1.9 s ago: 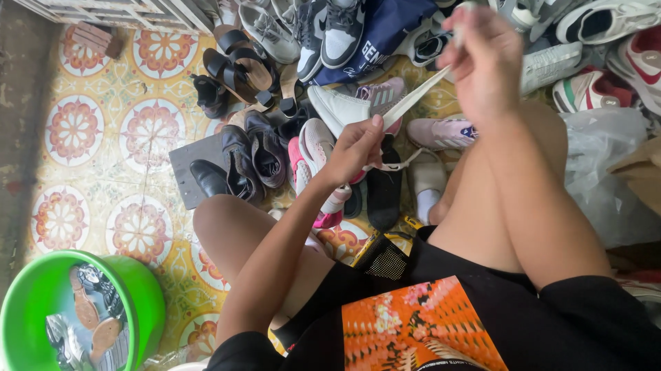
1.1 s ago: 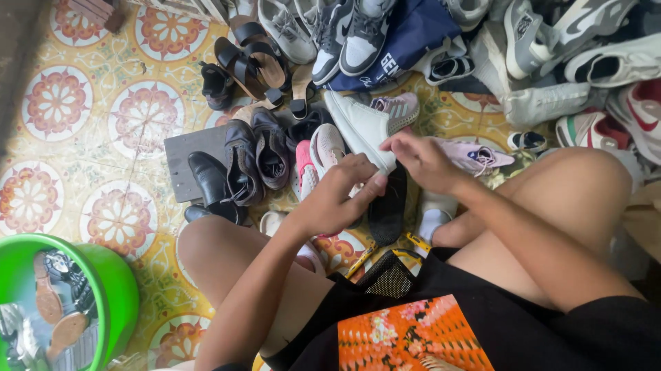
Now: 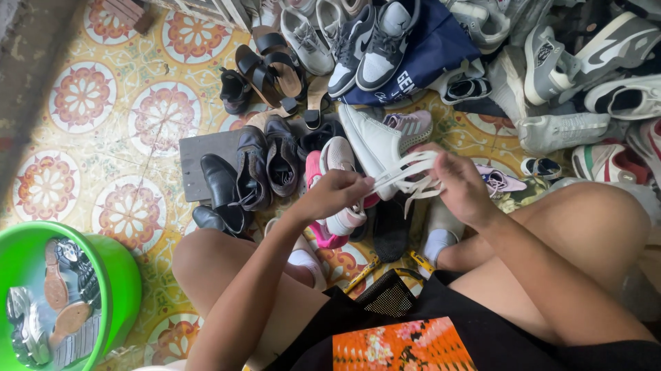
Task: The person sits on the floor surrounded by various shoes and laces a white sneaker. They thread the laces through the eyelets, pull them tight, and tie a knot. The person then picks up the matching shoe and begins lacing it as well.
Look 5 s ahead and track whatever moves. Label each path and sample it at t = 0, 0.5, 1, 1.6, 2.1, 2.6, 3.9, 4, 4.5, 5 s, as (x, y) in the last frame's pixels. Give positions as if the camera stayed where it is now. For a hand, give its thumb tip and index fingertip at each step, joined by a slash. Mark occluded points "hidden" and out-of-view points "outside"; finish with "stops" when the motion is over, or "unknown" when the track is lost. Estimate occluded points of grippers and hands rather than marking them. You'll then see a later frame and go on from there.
white shoelace: (411, 173) (440, 158) (407, 189) (397, 189) (435, 151) hidden hidden hidden hidden hidden
white sneaker with black heel: (372, 144) (372, 144) (372, 144) (372, 144) (372, 144) (374, 146) (363, 133) (363, 129) (358, 131) (375, 144)
left hand: (368, 183)/(362, 200) (427, 210)/(416, 190) (421, 202)/(411, 162) (396, 193)/(400, 180) (372, 168)/(373, 154) (363, 171)/(365, 156) (363, 167)/(357, 147) (360, 162)/(352, 143) (354, 169)/(342, 144) (371, 181)/(348, 146)
right hand: (440, 155)/(432, 178) (450, 153)/(437, 166) (409, 169)/(409, 193) (402, 179)/(408, 208) (430, 147)/(433, 157) (394, 155)/(394, 160) (358, 145)/(367, 137) (355, 149)/(364, 141) (342, 160)/(350, 154) (356, 140)/(363, 144)

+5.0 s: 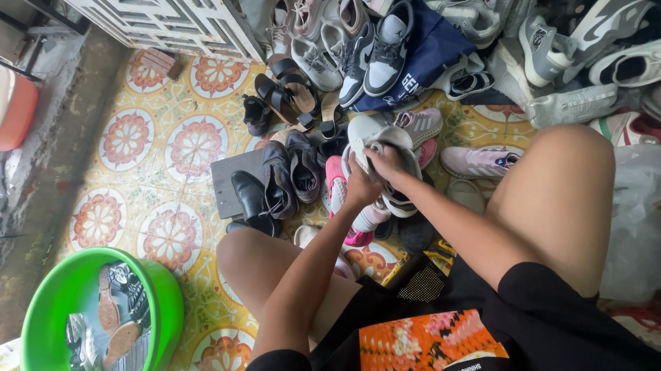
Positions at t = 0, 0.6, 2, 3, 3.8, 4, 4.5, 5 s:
white sneaker with black heel: (378, 146) (375, 152) (486, 128) (456, 121) stops
white sneaker with black heel: (630, 65) (630, 65) (630, 65) (630, 65) (630, 65) (630, 65) outside outside
left hand: (378, 180)/(354, 152) (375, 179)/(364, 174) (357, 184)/(349, 164) (374, 185)/(370, 162) (598, 171)/(591, 168) (595, 148)/(590, 144) unknown
right hand: (361, 147)/(368, 151) (402, 192)/(406, 195) (478, 128)/(486, 116) (430, 153)/(420, 135) (616, 110)/(618, 104) (639, 74)/(636, 68) (621, 39)/(626, 43) outside

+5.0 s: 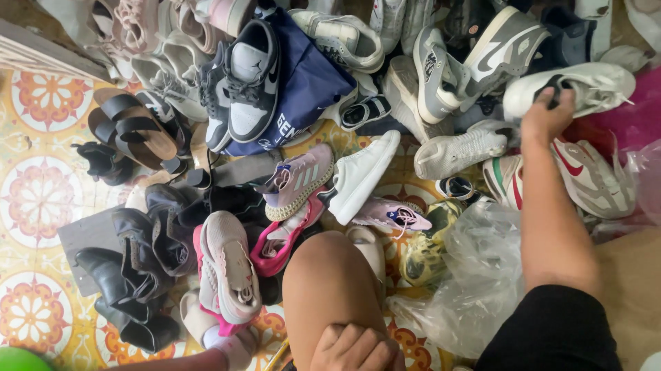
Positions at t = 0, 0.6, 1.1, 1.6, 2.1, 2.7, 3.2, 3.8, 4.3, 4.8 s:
white sneaker with black heel: (570, 91) (307, 217) (197, 321) (177, 335) (162, 323) (188, 325) (96, 338) (194, 292) (170, 336) outside
white shoelace: (597, 96) hidden hidden (162, 348) (148, 338) (165, 335) outside outside outside outside
left hand: (387, 348)/(385, 350) outside outside (177, 370)/(208, 336) (153, 343)/(203, 315) (146, 306)/(206, 274) outside/(133, 338) (191, 347)/(218, 314) outside/(205, 338) outside/(142, 365)
right hand: (550, 89)/(553, 87) (317, 211)/(312, 203) outside/(208, 356) outside outside outside outside outside outside outside

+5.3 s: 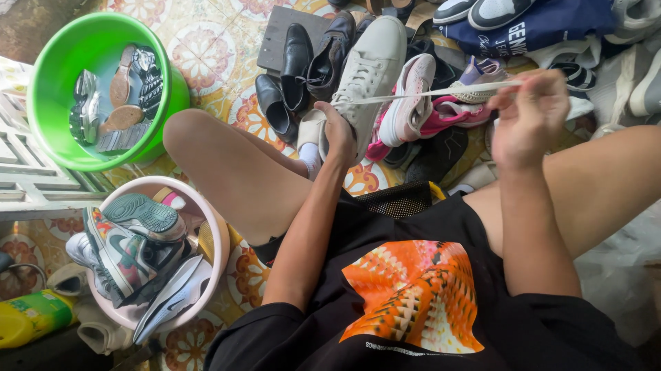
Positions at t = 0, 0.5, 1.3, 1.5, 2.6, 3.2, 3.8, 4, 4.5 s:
white sneaker with black heel: (367, 82) (375, 89) (398, 94) (398, 93) (393, 94) (407, 105) (413, 111) (418, 111) (415, 106)
white shoelace: (398, 96) (409, 115) (382, 120) (380, 127) (388, 98) (401, 114) (407, 116) (407, 119) (398, 121)
left hand: (317, 103)/(342, 109) (314, 104)/(366, 93) (340, 120)/(383, 115) (334, 110)/(388, 103) (344, 113)/(380, 114) (363, 114)/(399, 121) (381, 127)/(390, 151) (393, 130)/(390, 154) (398, 129)/(393, 154)
right hand: (531, 78)/(529, 83) (552, 73)/(550, 74) (376, 138)/(381, 141) (377, 155)/(376, 140) (410, 135)/(410, 117) (392, 137)/(395, 128) (393, 130)/(397, 130) (399, 124)/(403, 123) (398, 129)/(399, 115)

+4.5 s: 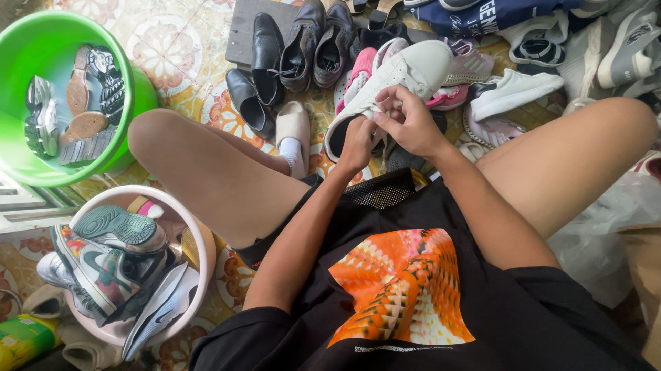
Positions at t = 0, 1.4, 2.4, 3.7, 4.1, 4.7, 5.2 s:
white sneaker with black heel: (393, 91) (386, 84) (404, 117) (388, 91) (400, 103) (395, 95) (393, 99)
white shoelace: (376, 107) (418, 82) (383, 103) (378, 116) (328, 158) (363, 120) (362, 120)
left hand: (377, 115)/(374, 142) (375, 111)/(376, 116) (389, 133)/(383, 142) (380, 126)/(369, 142) (380, 131)/(367, 148) (381, 127)/(366, 151) (384, 135)/(370, 144)
right hand: (377, 115)/(377, 101) (546, 53)/outside (372, 43)/(349, 31) (378, 108)/(378, 111) (340, 162)/(328, 158) (384, 120)/(388, 114) (384, 124)/(392, 122)

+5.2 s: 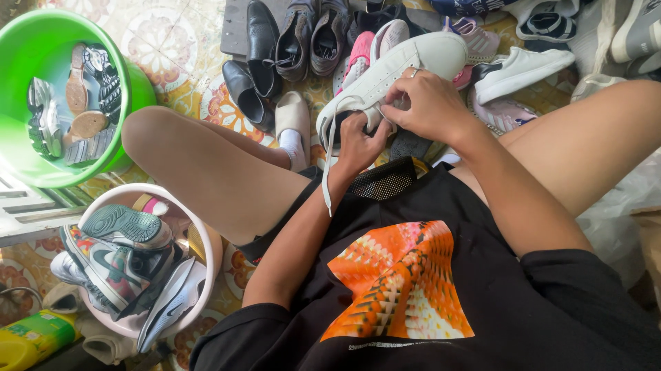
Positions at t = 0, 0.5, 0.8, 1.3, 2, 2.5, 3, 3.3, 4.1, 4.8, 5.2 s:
white sneaker with black heel: (395, 82) (392, 82) (398, 79) (407, 74) (393, 74) (389, 66) (386, 70) (389, 75) (404, 107) (410, 126) (414, 127)
white shoelace: (364, 107) (364, 107) (372, 106) (374, 102) (379, 96) (374, 103) (379, 101) (376, 100) (407, 79) (418, 88) (423, 76)
left hand: (387, 122)/(373, 132) (387, 125)/(375, 131) (386, 125)/(375, 134) (385, 122)/(378, 126) (359, 105)/(373, 115) (363, 111)/(371, 124) (352, 103)/(361, 116) (354, 101)/(363, 121) (377, 107)/(367, 123) (373, 119)/(380, 104) (378, 120)/(385, 111)
right hand: (387, 110)/(395, 107) (386, 113)/(389, 109) (390, 108)/(389, 107) (386, 109)/(388, 88) (380, 113)/(375, 79) (376, 113)/(372, 92) (372, 118)/(378, 72) (370, 120)/(379, 88) (455, 49)/(429, 5) (424, 49)/(413, 40) (442, 23)/outside

